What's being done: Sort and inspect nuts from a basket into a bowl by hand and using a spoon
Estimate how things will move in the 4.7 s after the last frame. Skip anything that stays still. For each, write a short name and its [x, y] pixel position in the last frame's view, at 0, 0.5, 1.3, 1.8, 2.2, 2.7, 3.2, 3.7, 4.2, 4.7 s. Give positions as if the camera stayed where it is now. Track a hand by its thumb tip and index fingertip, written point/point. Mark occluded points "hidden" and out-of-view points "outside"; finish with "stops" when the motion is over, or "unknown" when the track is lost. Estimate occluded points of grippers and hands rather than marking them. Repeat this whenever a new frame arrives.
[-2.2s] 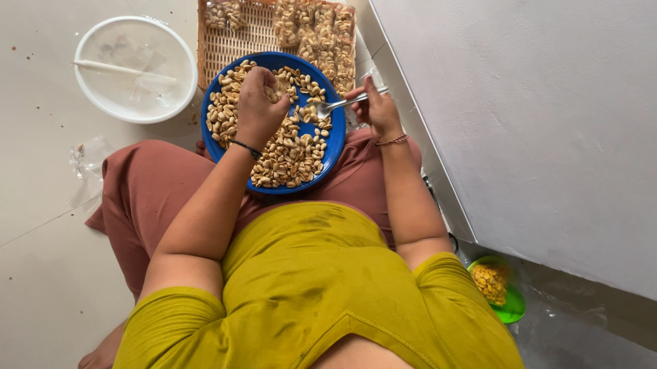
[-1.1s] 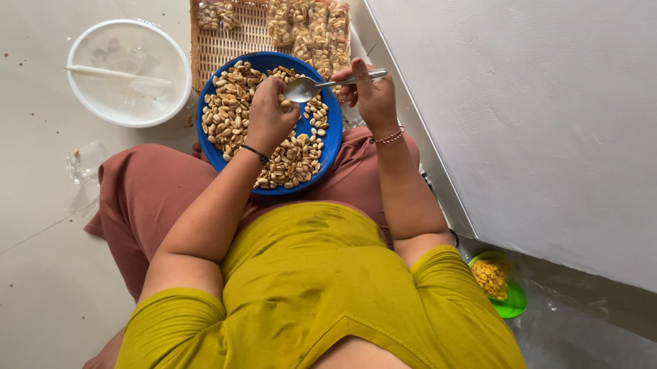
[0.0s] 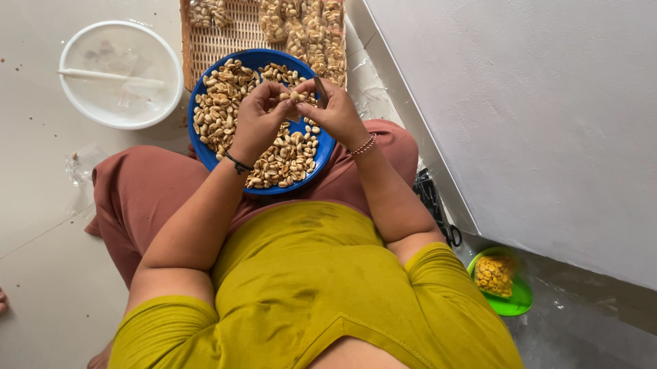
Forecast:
metal spoon: [321, 94] [312, 103] [320, 103] [324, 105] [371, 65] [371, 58] stops
small clear plastic bag: [293, 104] [289, 113] [288, 118] [290, 113] [262, 35] [274, 37] [273, 40] [272, 48] [271, 49] [271, 54]
left hand: [295, 102]/[294, 93] [288, 112]/[290, 111] [289, 109]/[284, 108] [295, 111]/[294, 107] [269, 32]/[262, 31] [269, 34]/[269, 40] [274, 45]/[269, 42] [259, 42]/[257, 30] [263, 49]/[261, 40] [269, 58]/[259, 61]
right hand: [294, 105]/[295, 86] [289, 111]/[289, 107] [292, 113]/[294, 100] [297, 111]/[298, 107] [352, 54]/[347, 57] [354, 45]/[347, 52] [350, 47]/[343, 54] stops

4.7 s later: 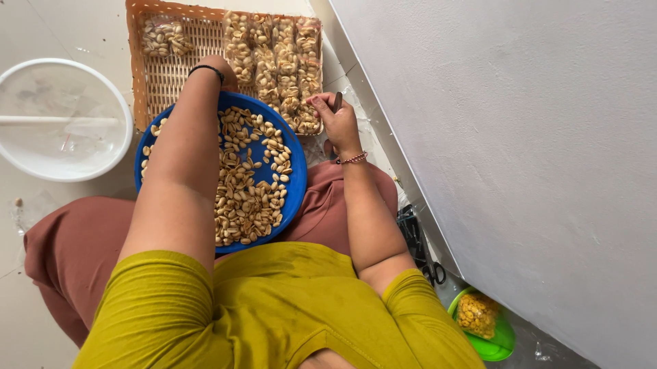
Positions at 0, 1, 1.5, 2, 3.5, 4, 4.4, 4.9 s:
metal spoon: [337, 107] [332, 135] [341, 138] [349, 139] [290, 177] [269, 187] stops
small clear plastic bag: hidden hidden hidden hidden [250, 182] [246, 193] [241, 193] [240, 193]
left hand: [237, 84]/[226, 85] [101, 52]/[101, 46] [93, 119]/[60, 90] [97, 110]/[111, 110] [261, 192]/[245, 189] [238, 191]/[231, 195] [234, 192]/[228, 198] [237, 200]/[233, 205]
right hand: [311, 95]/[308, 97] [346, 84]/[320, 93] [368, 95]/[341, 97] [367, 98]/[342, 102] [257, 188]/[263, 190] [247, 190]/[248, 195] [246, 196]/[243, 202] [248, 197]/[242, 200]

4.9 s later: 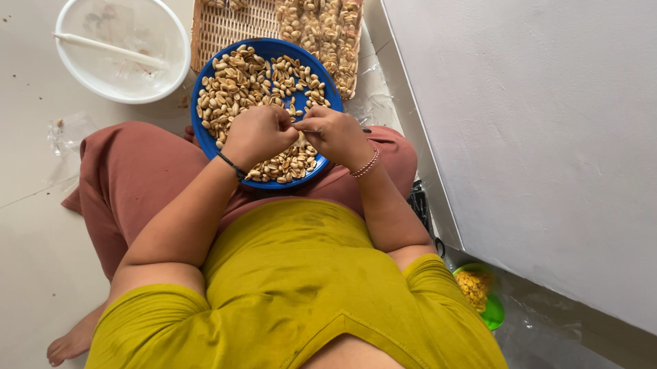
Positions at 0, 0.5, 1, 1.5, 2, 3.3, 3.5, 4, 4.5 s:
metal spoon: [328, 116] [328, 116] [324, 115] [326, 110] [332, 97] [333, 98] [337, 92] [316, 95] [303, 111]
small clear plastic bag: [297, 125] [299, 124] [300, 122] [289, 117] [252, 94] [260, 94] [263, 95] [274, 103] [281, 111]
left hand: [294, 131]/[287, 138] [312, 139]/[310, 92] [306, 126]/[303, 108] [300, 120]/[291, 109] [277, 96]/[254, 88] [273, 102]/[252, 87] [274, 103]/[258, 90] [272, 105]/[266, 101] [292, 120]/[280, 105]
right hand: [303, 130]/[298, 132] [302, 123]/[303, 120] [306, 119]/[298, 120] [301, 114]/[298, 114] [342, 74]/[326, 87] [363, 71]/[336, 92] [371, 66]/[341, 84] [333, 74]/[314, 92] [280, 102]/[285, 110]

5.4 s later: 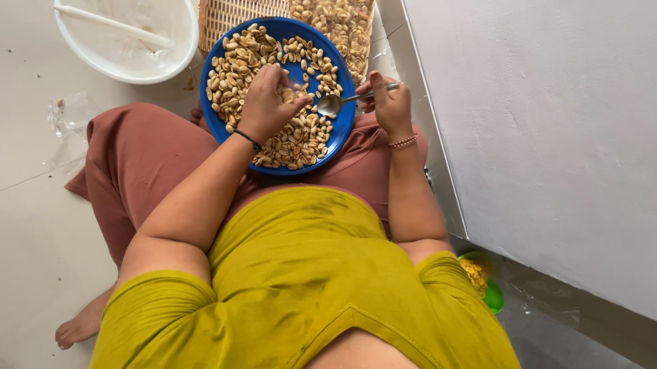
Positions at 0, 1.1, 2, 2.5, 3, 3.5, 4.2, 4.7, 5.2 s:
metal spoon: [353, 98] [355, 88] [315, 88] [356, 72] [406, 76] [345, 76] [333, 80] [332, 82] [327, 83]
small clear plastic bag: [292, 94] [279, 82] [291, 92] [304, 76] [303, 82] [311, 87] [300, 87] [299, 94] [303, 97]
left hand: [311, 98]/[286, 89] [283, 87]/[276, 76] [302, 101]/[292, 85] [314, 82]/[304, 74] [309, 104]/[312, 33] [319, 107]/[316, 26] [307, 89]/[301, 83] [297, 88]/[301, 88] [303, 90]/[303, 86]
right hand: [373, 73]/[359, 92] [385, 63]/[362, 82] [304, 73]/[309, 89] [359, 67]/[357, 67] [456, 44]/[418, 65] [319, 88]/[320, 85] [304, 95]/[306, 81] [303, 93]/[308, 88] [303, 96]/[304, 93]

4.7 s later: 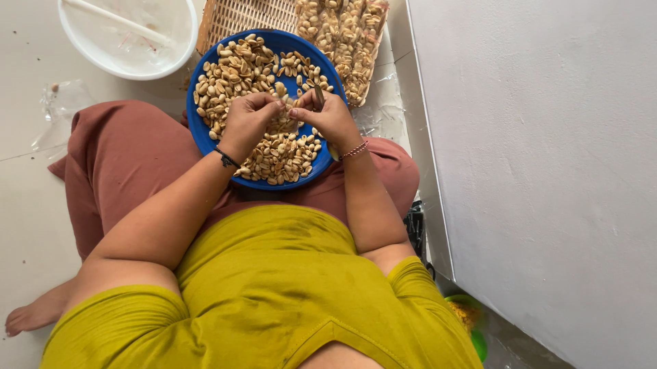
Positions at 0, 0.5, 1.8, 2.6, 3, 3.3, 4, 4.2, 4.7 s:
metal spoon: [320, 103] [315, 103] [317, 113] [396, 88] [390, 81] [387, 80] stops
small clear plastic bag: [284, 111] [288, 114] [283, 117] [303, 19] [294, 29] [295, 37] stops
left hand: [283, 105]/[287, 105] [289, 107]/[290, 103] [293, 106]/[288, 109] [308, 9]/[305, 16] [292, 25]/[288, 27] [293, 38]/[292, 38] [304, 40]/[302, 33] [290, 36]/[294, 24] [295, 14]/[295, 18]
right hand: [288, 110]/[295, 106] [288, 113]/[289, 110] [284, 120]/[288, 104] [376, 68]/[371, 66] [376, 59]/[366, 60] [370, 60]/[360, 62] [362, 62]/[354, 64] [362, 63]/[353, 64] [368, 60]/[351, 66]

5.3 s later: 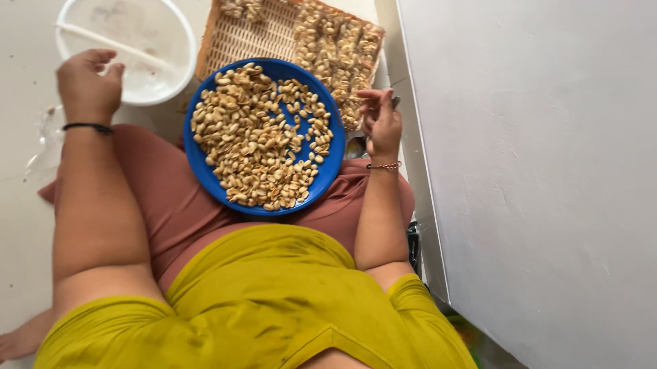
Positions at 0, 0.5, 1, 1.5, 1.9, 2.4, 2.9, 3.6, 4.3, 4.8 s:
metal spoon: [372, 129] [364, 132] [363, 131] [342, 124] [335, 150] [309, 149] [329, 144] [323, 151] [342, 154] [325, 157]
small clear plastic bag: hidden hidden [145, 50] [234, 100] [287, 151] [265, 141] hidden hidden [296, 141] [295, 150]
left hand: [121, 64]/[116, 53] [180, 64]/[167, 33] [142, 41]/[142, 43] [211, 80]/[217, 84] [280, 136]/[283, 128] [252, 133]/[256, 126] [138, 35]/[138, 10] [168, 46]/[159, 42] [296, 148]/[281, 138] [290, 149]/[284, 150]
right hand: [390, 91]/[359, 93] [383, 90]/[355, 94] [379, 90]/[352, 93] [323, 119]/[311, 120] [301, 148]/[299, 147] [281, 145]/[276, 140] [307, 137]/[307, 136] [295, 145]/[294, 143] [307, 148]/[307, 148] [303, 151]/[305, 151]

